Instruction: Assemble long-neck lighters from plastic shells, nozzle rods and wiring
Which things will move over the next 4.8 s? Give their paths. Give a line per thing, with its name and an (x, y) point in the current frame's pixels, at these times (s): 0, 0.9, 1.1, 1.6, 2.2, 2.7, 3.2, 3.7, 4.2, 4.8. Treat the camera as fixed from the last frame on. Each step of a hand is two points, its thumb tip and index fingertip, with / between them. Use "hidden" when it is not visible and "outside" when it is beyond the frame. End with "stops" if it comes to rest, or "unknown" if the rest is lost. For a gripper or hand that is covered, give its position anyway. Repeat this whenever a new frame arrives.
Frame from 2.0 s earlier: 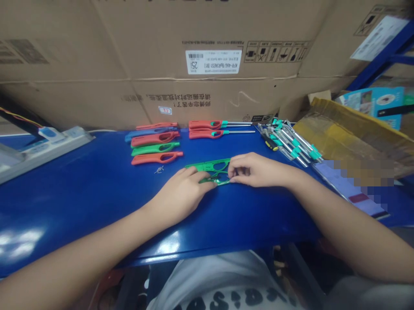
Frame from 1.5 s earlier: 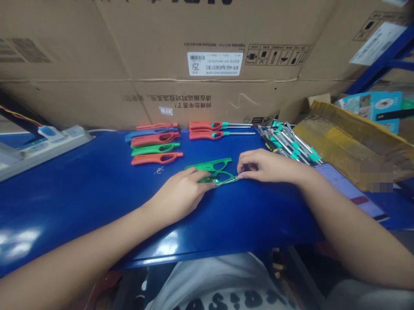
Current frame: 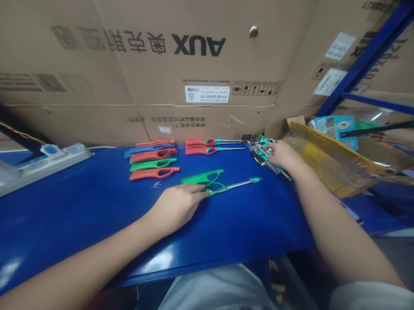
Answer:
small teal plastic trigger: hidden (234, 172) (232, 172) (224, 179) (219, 183) (213, 188) stops
left hand: (198, 197)/(209, 195) (205, 194)/(210, 193) (204, 193)/(210, 192) (206, 197)/(208, 193) stops
right hand: (270, 156)/(263, 151) (235, 163)/(236, 166) (241, 168)/(232, 165) (234, 178)/(234, 182) (225, 183)/(225, 184) (219, 189)/(220, 191) (222, 192)/(221, 188) (228, 193)/(223, 191) (219, 193)/(220, 193) (219, 190)/(219, 193)

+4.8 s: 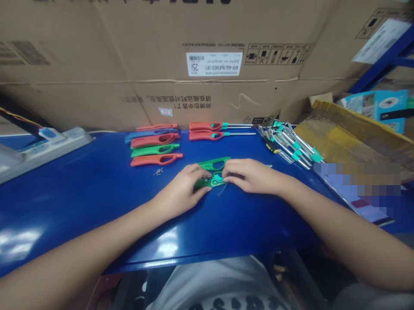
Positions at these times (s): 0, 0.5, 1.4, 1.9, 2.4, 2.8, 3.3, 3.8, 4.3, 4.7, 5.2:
left hand: (210, 187)/(213, 180) (209, 188)/(212, 179) (215, 189)/(215, 182) (215, 185)/(214, 182) (214, 185)/(217, 181) (213, 184)/(214, 174) (211, 196)/(215, 181) (210, 194)/(212, 186) (207, 192)/(214, 184) stops
right hand: (226, 179)/(225, 182) (225, 180)/(226, 182) (225, 182)/(222, 186) (229, 182)/(227, 179) (234, 182)/(225, 184) (233, 185)/(229, 186) (236, 182)/(238, 185) (228, 185)/(238, 183) (226, 183)/(239, 182) (225, 181)/(238, 180) (224, 180)/(235, 178)

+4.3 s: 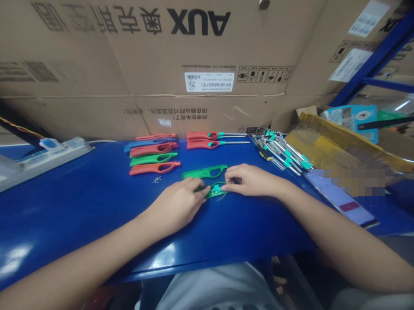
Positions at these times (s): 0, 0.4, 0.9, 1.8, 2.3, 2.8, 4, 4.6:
black and yellow hand tool: (263, 152) (263, 152) (263, 152) (263, 152) (263, 152) (263, 152) (258, 152) (252, 151)
right hand: (222, 190)/(234, 189) (221, 188)/(233, 187) (220, 187)/(231, 185) (270, 151)/(264, 147) (264, 141)/(264, 139) (270, 144)/(268, 140) (259, 147)/(254, 142) (257, 147)/(261, 141)

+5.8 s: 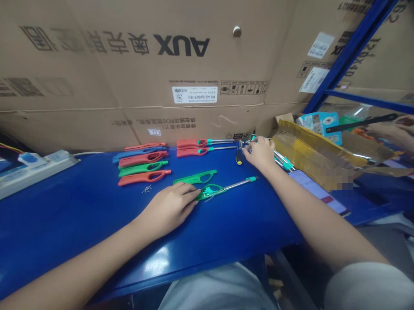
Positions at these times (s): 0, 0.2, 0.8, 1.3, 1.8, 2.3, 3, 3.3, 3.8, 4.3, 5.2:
open green lighter shell with metal nozzle rod: (207, 193) (207, 193) (205, 194) (198, 197) (204, 194) stops
translucent lighter gas tank: hidden (245, 148) (217, 150) (187, 180) (190, 188) (194, 190) (196, 193) stops
left hand: (196, 201)/(202, 194) (196, 202)/(201, 195) (201, 189)/(201, 174) (192, 176)/(196, 177) (198, 182)/(200, 183) (200, 189)/(202, 187) (203, 196)/(202, 192) stops
right hand: (244, 149)/(248, 150) (244, 150)/(249, 151) (228, 150)/(229, 151) (212, 205)/(208, 199) (210, 200)/(213, 198) (209, 193)/(212, 189) (207, 191)/(208, 192) stops

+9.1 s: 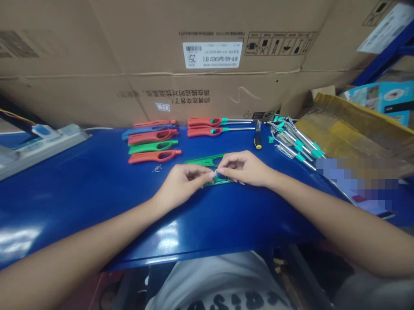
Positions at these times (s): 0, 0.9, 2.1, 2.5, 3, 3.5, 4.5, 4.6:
open green lighter shell with metal nozzle rod: (217, 179) (217, 179) (211, 180) (206, 181) (207, 182) (207, 182) (212, 181) (212, 181)
translucent lighter gas tank: (209, 175) (209, 175) (199, 181) (198, 182) (198, 182) (198, 181) hidden hidden
left hand: (216, 176)/(215, 176) (216, 175)/(216, 176) (199, 186)/(202, 183) (199, 188)/(201, 183) (198, 187)/(201, 183) (198, 187)/(202, 184) (209, 190)/(217, 185) (209, 189)/(216, 185)
right hand: (217, 172)/(219, 174) (218, 171)/(216, 172) (218, 167)/(215, 171) (222, 194)/(204, 184) (225, 199)/(204, 186) (225, 195)/(207, 183) (225, 180)/(221, 183) (226, 181)/(222, 184)

